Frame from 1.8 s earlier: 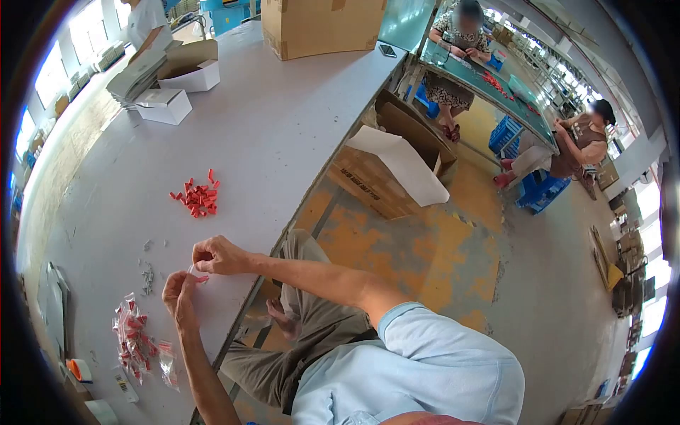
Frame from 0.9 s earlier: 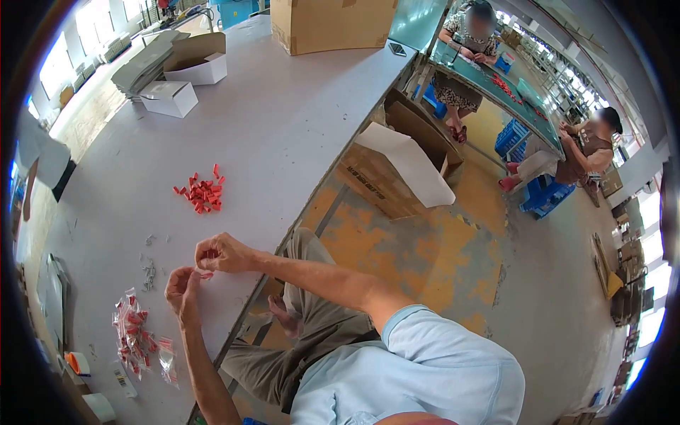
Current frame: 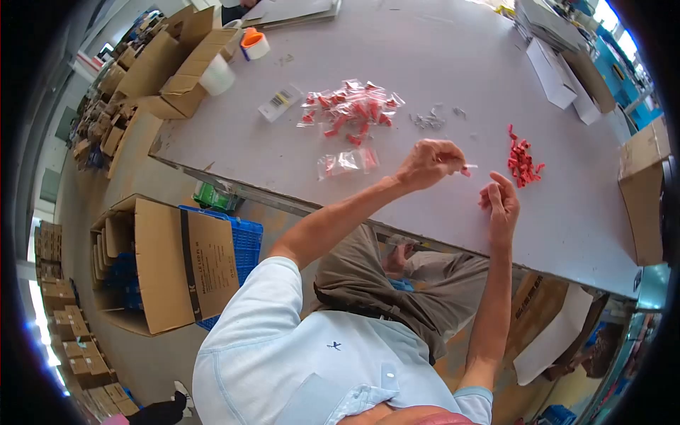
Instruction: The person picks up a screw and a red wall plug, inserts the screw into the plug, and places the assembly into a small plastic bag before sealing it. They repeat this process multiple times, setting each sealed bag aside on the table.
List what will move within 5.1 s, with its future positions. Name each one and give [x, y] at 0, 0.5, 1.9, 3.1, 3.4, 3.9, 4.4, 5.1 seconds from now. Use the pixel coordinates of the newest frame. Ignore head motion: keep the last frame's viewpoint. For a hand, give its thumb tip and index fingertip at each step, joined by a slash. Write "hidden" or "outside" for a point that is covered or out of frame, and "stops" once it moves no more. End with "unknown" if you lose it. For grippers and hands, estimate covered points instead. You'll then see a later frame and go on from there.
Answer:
small clear zip bag: [466, 169] [327, 90] hidden hidden hidden hidden hidden hidden
small clear zip bag: hidden hidden [389, 170] [456, 220] [464, 214] [455, 221] [464, 221] [466, 224]
stack of empty zip bags: [347, 163] [347, 163] [379, 166] [364, 161] stops
left hand: [459, 163]/[461, 161] [332, 84]/[329, 76] [377, 181]/[382, 168] [434, 227]/[439, 220] [453, 229]/[461, 219] [459, 228]/[459, 217] [455, 217]/[457, 212] [458, 224]/[458, 221]
right hand: [493, 183]/[487, 180] [483, 184]/[480, 184] [408, 173]/[403, 162] [459, 225]/[460, 228] [466, 221]/[462, 221] [467, 233]/[465, 216] [482, 220]/[492, 208] [471, 221]/[470, 222]

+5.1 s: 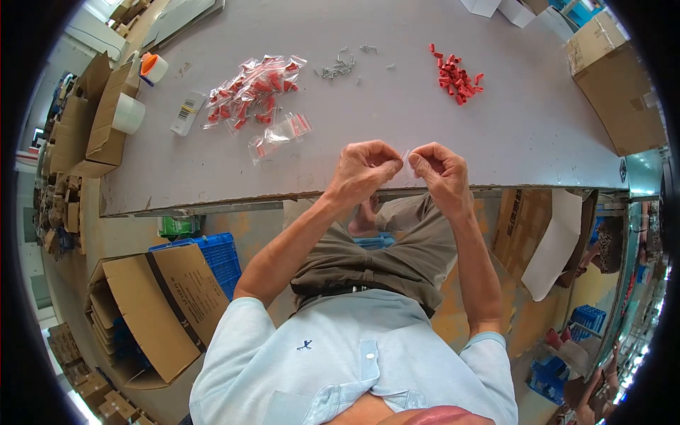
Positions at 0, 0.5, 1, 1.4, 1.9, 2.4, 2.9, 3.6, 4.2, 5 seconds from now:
small clear zip bag: [406, 161] [405, 149] [404, 160] [406, 152] [410, 148] [417, 155] [420, 171] [417, 158] [423, 154] [390, 101]
left hand: [398, 164]/[398, 161] [405, 161]/[398, 161] [407, 164]/[401, 167] [406, 161]/[402, 161] [404, 159]/[403, 156] [409, 165]/[408, 161] [416, 171]/[415, 166] [414, 168]/[414, 163] [409, 158]/[406, 153] [384, 105]/[384, 102]
right hand: [411, 156]/[411, 158] [408, 156]/[408, 154] [414, 158]/[407, 159] [416, 157]/[414, 156] [419, 155]/[413, 154] [423, 159]/[418, 159] [427, 166]/[424, 167] [425, 164]/[421, 166] [423, 166]/[423, 163] [401, 70]/[399, 61]

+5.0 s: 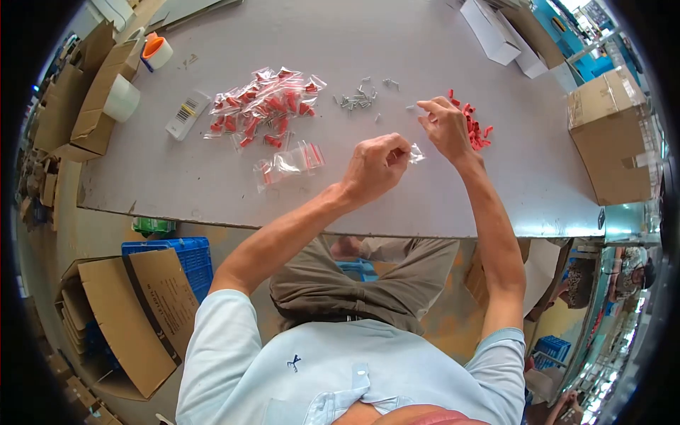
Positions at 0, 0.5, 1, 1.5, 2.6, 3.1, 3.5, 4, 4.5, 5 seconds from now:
small clear zip bag: [414, 154] [419, 164] [427, 161] [402, 138] [402, 164] [408, 167] [407, 169] [406, 147] [404, 139] [396, 132]
small metal screw: [410, 107] [384, 113] hidden hidden hidden hidden hidden hidden hidden hidden
small metal screw: hidden hidden hidden hidden hidden hidden hidden [397, 82] [392, 80] [410, 99]
left hand: [405, 155]/[407, 151] [409, 162]/[409, 159] [410, 160]/[413, 159] [395, 141]/[397, 136] [404, 152]/[402, 151] [411, 156]/[407, 157] [412, 160]/[410, 158] [399, 144]/[400, 141] [396, 137]/[396, 134] [388, 131]/[388, 129]
right hand: [423, 117]/[423, 107] [389, 112]/[387, 109] [384, 120]/[385, 118] [423, 126]/[422, 119] [424, 162]/[425, 162] [426, 165]/[425, 165] [424, 171]/[427, 170] [433, 128]/[433, 124] [399, 85]/[401, 81] [415, 97]/[414, 96]

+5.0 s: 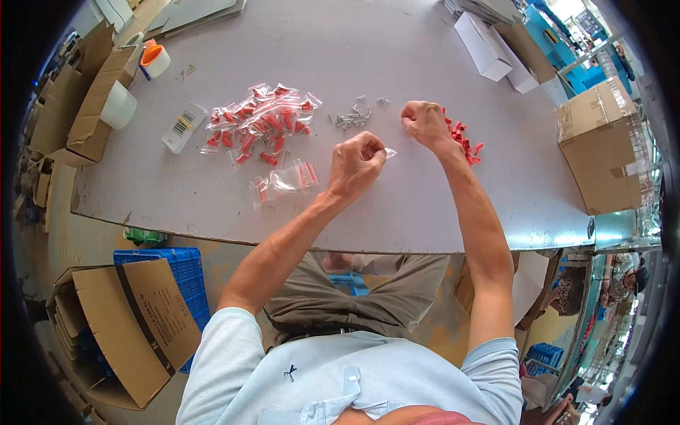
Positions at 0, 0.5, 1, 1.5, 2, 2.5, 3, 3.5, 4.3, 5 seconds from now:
small clear zip bag: [389, 153] [390, 152] [389, 152] [394, 156] [400, 164] [403, 168] [404, 168] [406, 179] stops
small metal screw: [404, 120] [410, 128] [407, 161] [397, 154] hidden hidden hidden hidden hidden hidden
red wall plug: hidden hidden [477, 161] [477, 161] [477, 161] [478, 159] [418, 183] [407, 177] hidden hidden
red wall plug: [478, 148] [478, 148] [478, 148] [478, 148] [478, 148] [478, 148] [478, 148] [478, 148] [478, 148] [415, 185]
left hand: [382, 152]/[381, 150] [382, 151]/[382, 149] [383, 151]/[382, 148] [389, 157]/[388, 156] [392, 162]/[393, 162] [396, 167]/[397, 165] [398, 166]/[398, 163] [403, 174]/[404, 171] stops
right hand: [408, 116]/[407, 116] [423, 121]/[417, 118] [407, 150]/[409, 146] [403, 153]/[398, 152] [423, 179]/[422, 176] [480, 164]/[481, 157] [425, 184]/[427, 173] [413, 176]/[410, 171] [488, 151]/[486, 139] [417, 188]/[424, 174]

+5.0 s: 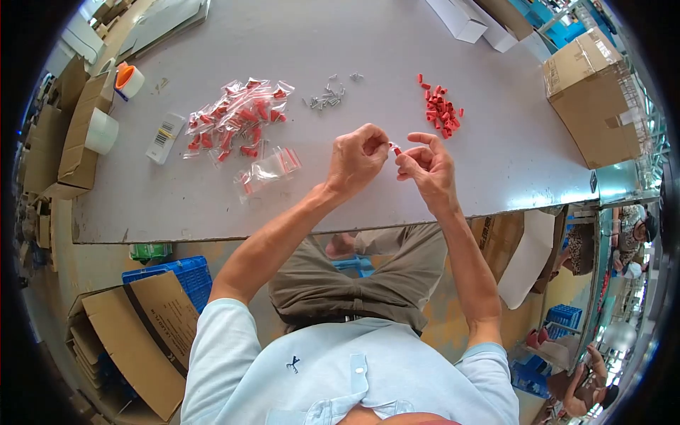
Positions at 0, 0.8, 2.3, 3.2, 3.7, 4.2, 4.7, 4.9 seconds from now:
small clear zip bag: [392, 148] [387, 153] [403, 162] [405, 179] [406, 180] [409, 176] [405, 174] [400, 178]
left hand: [384, 144]/[385, 141] [381, 144]/[382, 143] [395, 147]/[392, 145] [401, 170]/[402, 168] stops
right hand: [400, 155]/[406, 140] [399, 150]/[402, 151] [412, 156]/[404, 158] [419, 172]/[418, 169] [413, 176]/[414, 173] [423, 172]/[419, 170] [415, 165]/[411, 164] [410, 169]/[409, 169]

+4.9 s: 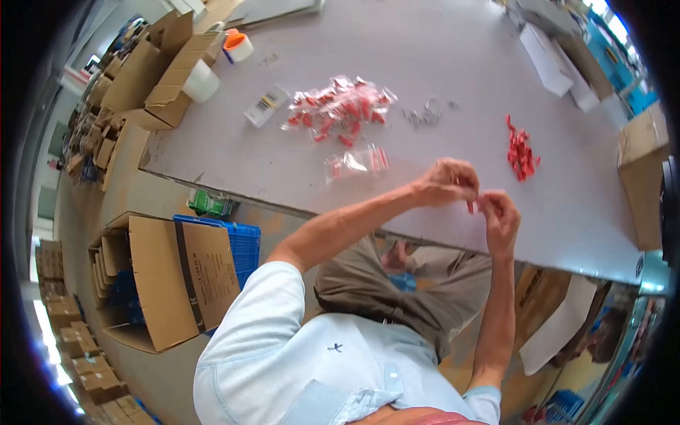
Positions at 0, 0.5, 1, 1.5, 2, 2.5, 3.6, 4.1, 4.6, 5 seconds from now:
small clear zip bag: [473, 203] [469, 197] [358, 105] hidden hidden hidden hidden hidden hidden hidden
small clear zip bag: hidden hidden hidden hidden [382, 160] [395, 165] [467, 203] [488, 196] [487, 197] [486, 192]
left hand: [475, 196]/[476, 193] [471, 193]/[472, 191] [355, 100]/[357, 94] [360, 175]/[365, 161] [366, 189]/[369, 174] [374, 199]/[382, 174] [463, 196]/[471, 183] [480, 194]/[479, 190] [478, 195]/[480, 191] [477, 193]/[474, 190]
right hand: [483, 197]/[482, 197] [513, 194]/[513, 185] [488, 204]/[485, 195] [392, 161]/[390, 148] [396, 161]/[396, 160] [405, 170]/[395, 157] [469, 202]/[473, 202] [496, 196]/[493, 198] [491, 198]/[491, 198] [492, 190]/[494, 189]

